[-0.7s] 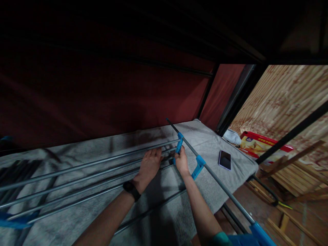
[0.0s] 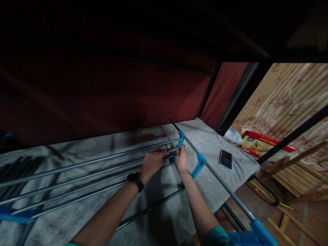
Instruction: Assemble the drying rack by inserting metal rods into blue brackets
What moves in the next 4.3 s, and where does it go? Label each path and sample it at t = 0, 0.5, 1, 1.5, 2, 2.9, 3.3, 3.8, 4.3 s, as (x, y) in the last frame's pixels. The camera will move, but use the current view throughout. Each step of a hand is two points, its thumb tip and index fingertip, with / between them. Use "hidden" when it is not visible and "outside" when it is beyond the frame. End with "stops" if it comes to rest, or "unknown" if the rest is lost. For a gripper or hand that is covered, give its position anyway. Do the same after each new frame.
drying rack with grey metal rods and blue brackets: (126, 172) (126, 172) (125, 172) (122, 173) (123, 171) (117, 174) (114, 180) (117, 178) (118, 173)
left hand: (161, 156)/(166, 154) (163, 154)/(167, 152) (164, 153)/(166, 154) (161, 148)/(165, 142) (157, 148)/(163, 146) (159, 145)/(162, 145) (149, 179)/(156, 170) (147, 177)/(151, 169) (151, 173)/(154, 169)
right hand: (179, 152)/(178, 146) (178, 152)/(178, 146) (178, 152)/(178, 146) (176, 149)/(182, 137) (178, 145)/(179, 139) (177, 146)/(177, 139) (176, 155)/(177, 147) (174, 167)/(175, 158) (175, 166)/(174, 160)

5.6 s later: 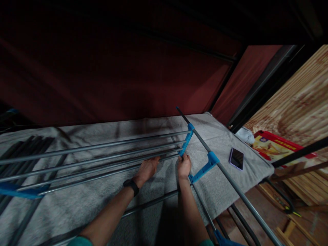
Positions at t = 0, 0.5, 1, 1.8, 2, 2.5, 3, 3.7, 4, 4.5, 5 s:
drying rack with grey metal rods and blue brackets: (123, 161) (123, 161) (121, 168) (126, 165) (126, 164) stops
left hand: (158, 163)/(160, 160) (159, 162)/(160, 160) (153, 166)/(157, 163) (60, 199)/(51, 196) (39, 201)/(30, 202) (43, 197)/(39, 198) (43, 196)/(37, 200) (44, 198)/(47, 199) (71, 185)/(78, 188) (74, 190)/(84, 184) (60, 190)/(54, 193)

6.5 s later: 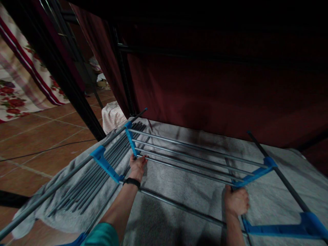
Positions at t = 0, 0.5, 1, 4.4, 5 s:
drying rack with grey metal rods and blue brackets: (182, 164) (182, 164) (182, 164) (193, 161) (190, 160)
left hand: (145, 157)/(136, 153) (145, 156)/(137, 153) (145, 156)/(136, 153) (172, 156)/(174, 141) (185, 146)/(190, 142)
right hand: (230, 186)/(239, 190) (229, 186)/(240, 190) (229, 186)/(239, 190) (252, 174)/(272, 170) (250, 173)/(270, 168)

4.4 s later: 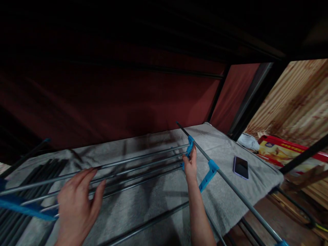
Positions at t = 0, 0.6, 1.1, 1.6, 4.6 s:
drying rack with grey metal rods and blue brackets: (133, 176) (132, 177) (132, 177) (132, 178) (127, 184)
left hand: (103, 189)/(97, 171) (120, 166)/(128, 158) (123, 165)/(129, 158) (122, 166)/(129, 158) (118, 167)/(123, 159)

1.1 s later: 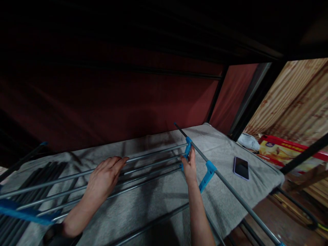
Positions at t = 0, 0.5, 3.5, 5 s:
drying rack with grey metal rods and blue brackets: (131, 179) (131, 180) (125, 186) (121, 190)
left hand: (121, 167)/(127, 160) (120, 168)/(127, 159) (117, 169)/(122, 161) (18, 195)/outside

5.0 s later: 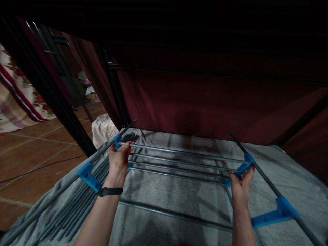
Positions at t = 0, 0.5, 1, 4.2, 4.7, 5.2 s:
drying rack with grey metal rods and blue brackets: (176, 171) (175, 171) (175, 170) (175, 169) (176, 168) (183, 159)
right hand: (230, 172)/(253, 164) (229, 172)/(252, 164) (230, 172)/(253, 164) (226, 185)/(229, 179) (227, 181)/(233, 180) (227, 175)/(235, 177)

